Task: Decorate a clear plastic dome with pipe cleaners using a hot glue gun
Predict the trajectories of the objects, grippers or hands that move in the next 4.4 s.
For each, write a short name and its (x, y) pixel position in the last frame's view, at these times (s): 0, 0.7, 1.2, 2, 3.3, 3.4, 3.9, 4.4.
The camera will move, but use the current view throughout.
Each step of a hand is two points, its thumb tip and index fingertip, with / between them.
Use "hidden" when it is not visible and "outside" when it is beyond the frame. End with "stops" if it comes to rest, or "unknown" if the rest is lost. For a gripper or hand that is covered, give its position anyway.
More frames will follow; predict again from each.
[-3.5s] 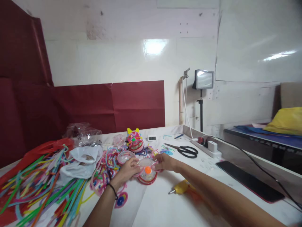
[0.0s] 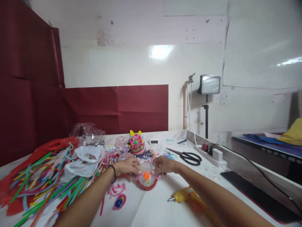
left hand: (143, 175)/(140, 167) (143, 175)/(140, 167) (144, 174)/(142, 168) (144, 173)/(142, 167) (141, 172)/(141, 164) (141, 172)/(141, 164) (142, 171)/(141, 162) (141, 169)/(140, 161)

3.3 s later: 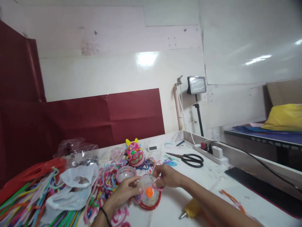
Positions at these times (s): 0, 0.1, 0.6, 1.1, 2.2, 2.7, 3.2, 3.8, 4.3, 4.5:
pink and purple pipe cleaner eye: (158, 185) (158, 185) (158, 184) (158, 182) (158, 178) (158, 177) (155, 171) (141, 199) (137, 209) (137, 212)
pink and purple pipe cleaner eye: (139, 194) (139, 194) (138, 193) (137, 191) (137, 192) (138, 192) (140, 192) (133, 190) (140, 191) (140, 193)
left hand: (144, 190)/(143, 178) (144, 189)/(142, 178) (145, 188)/(143, 175) (144, 185)/(142, 175) (143, 185)/(142, 177) (143, 186)/(142, 177) (145, 189)/(144, 184) (139, 173)/(141, 178) (143, 183)/(140, 182) (144, 182)/(140, 182)
right hand: (154, 188)/(156, 179) (154, 188)/(156, 179) (154, 186)/(156, 177) (154, 185)/(156, 177) (153, 177)/(160, 173) (157, 180)/(157, 178) (157, 173)/(155, 167) (137, 190)/(136, 192) outside outside

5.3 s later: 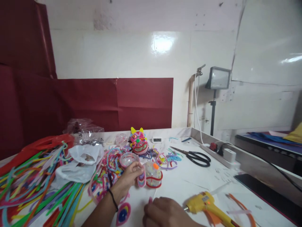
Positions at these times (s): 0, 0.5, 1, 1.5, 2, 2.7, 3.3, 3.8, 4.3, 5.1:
pink and purple pipe cleaner eye: (151, 202) (169, 170) (172, 176) (170, 175) (165, 169) (159, 167) (157, 169) (158, 168) (159, 163) (166, 159)
pink and purple pipe cleaner eye: (142, 178) (140, 178) (136, 178) (136, 178) (135, 179) (134, 179) (132, 183) (133, 184) (133, 181) (142, 173)
left hand: (146, 169)/(142, 169) (146, 170)/(141, 169) (145, 170)/(142, 170) (145, 173)/(141, 170) (144, 173)/(140, 171) (143, 175)/(140, 171) (139, 180)/(139, 172) (143, 179)/(139, 178) (143, 177)/(140, 175) (148, 173)/(150, 171)
right hand: (142, 217)/(148, 226) (170, 169)/(168, 164) (168, 167)/(167, 164) (171, 174)/(171, 171) (165, 166)/(164, 165) (157, 167)/(161, 167) (158, 168)/(160, 169) (160, 169)/(160, 169) (159, 162)/(160, 163) (165, 158)/(164, 157)

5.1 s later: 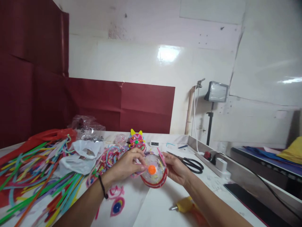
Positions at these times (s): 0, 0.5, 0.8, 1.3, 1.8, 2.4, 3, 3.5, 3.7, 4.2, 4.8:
clear plastic dome with orange pom-pom and red trim: (154, 172) (160, 174) (165, 177) (166, 178) (164, 177) (157, 172) (155, 171) (152, 168) (151, 167) (151, 167) (149, 165)
pink and purple pipe cleaner eye: (162, 159) (169, 160) (174, 161) (176, 162) (177, 161) (170, 158) (170, 160) (170, 162) (169, 167) (167, 164) (162, 160)
pink and purple pipe cleaner eye: (140, 168) (146, 170) (150, 173) (153, 171) (152, 168) (143, 166) (141, 165) (139, 163) (139, 162) (140, 162) (138, 159)
left hand: (145, 169)/(146, 168) (152, 170)/(154, 169) (160, 174)/(157, 171) (161, 176)/(157, 163) (161, 174)/(156, 159) (152, 164)/(149, 150) (147, 162)/(147, 144) (145, 158)/(144, 138) (145, 158)/(143, 138) (146, 157)/(145, 137) (144, 155)/(143, 136)
right hand: (161, 158)/(160, 157) (167, 161)/(166, 159) (171, 163)/(169, 159) (173, 164)/(170, 159) (173, 165)/(170, 157) (167, 160)/(165, 155) (170, 159)/(166, 156) (172, 157)/(171, 159) (172, 160)/(170, 162) (165, 158)/(168, 160) (163, 155)/(166, 156)

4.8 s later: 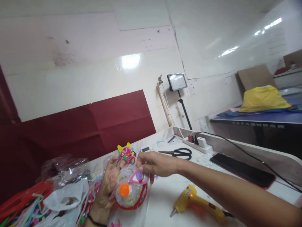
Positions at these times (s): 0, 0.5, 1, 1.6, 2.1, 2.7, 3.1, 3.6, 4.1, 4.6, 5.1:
clear plastic dome with orange pom-pom and red trim: (129, 188) (132, 190) (135, 197) (139, 203) (143, 205) stops
pink and purple pipe cleaner eye: (139, 177) (141, 179) (140, 186) (145, 192) stops
pink and purple pipe cleaner eye: (114, 189) (116, 192) (119, 199) (122, 208) (125, 210) (130, 210) (131, 210) (131, 210) (131, 212) stops
right hand: (139, 170)/(141, 170) (139, 174)/(143, 171) (140, 181)/(141, 175) (143, 188)/(145, 182) (147, 189)/(148, 185) (148, 188)/(148, 185) (147, 188)/(148, 185) (146, 188)/(148, 186) (146, 188)/(148, 187) (145, 187)/(148, 187) (149, 199)/(149, 188)

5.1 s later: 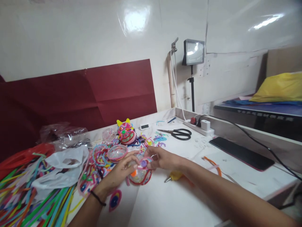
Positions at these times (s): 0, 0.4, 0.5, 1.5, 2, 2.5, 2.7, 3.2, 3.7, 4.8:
clear plastic dome with orange pom-pom and red trim: (139, 172) (139, 172) (139, 172) (139, 172) (139, 174) (138, 178) (136, 179) (137, 178) (138, 177) (137, 175)
pink and purple pipe cleaner eye: (128, 178) (127, 179) (127, 179) (126, 172) (127, 174) (126, 186) (122, 186) (125, 187) hidden (123, 174)
left hand: (138, 165)/(139, 167) (136, 163)/(139, 166) (135, 164)/(139, 166) (136, 180)/(139, 167) (137, 181)/(141, 169) (137, 178)/(143, 168) (135, 170)/(144, 169) (134, 186)/(143, 169) (135, 183)/(142, 171) (134, 178)/(137, 170)
right hand: (146, 168)/(146, 159) (147, 170)/(146, 160) (147, 170)/(146, 160) (148, 167)/(144, 162) (149, 171)/(143, 164) (149, 172)/(144, 167) (149, 172)/(144, 166) (149, 173)/(143, 167) (149, 172)/(143, 166) (154, 169)/(143, 162)

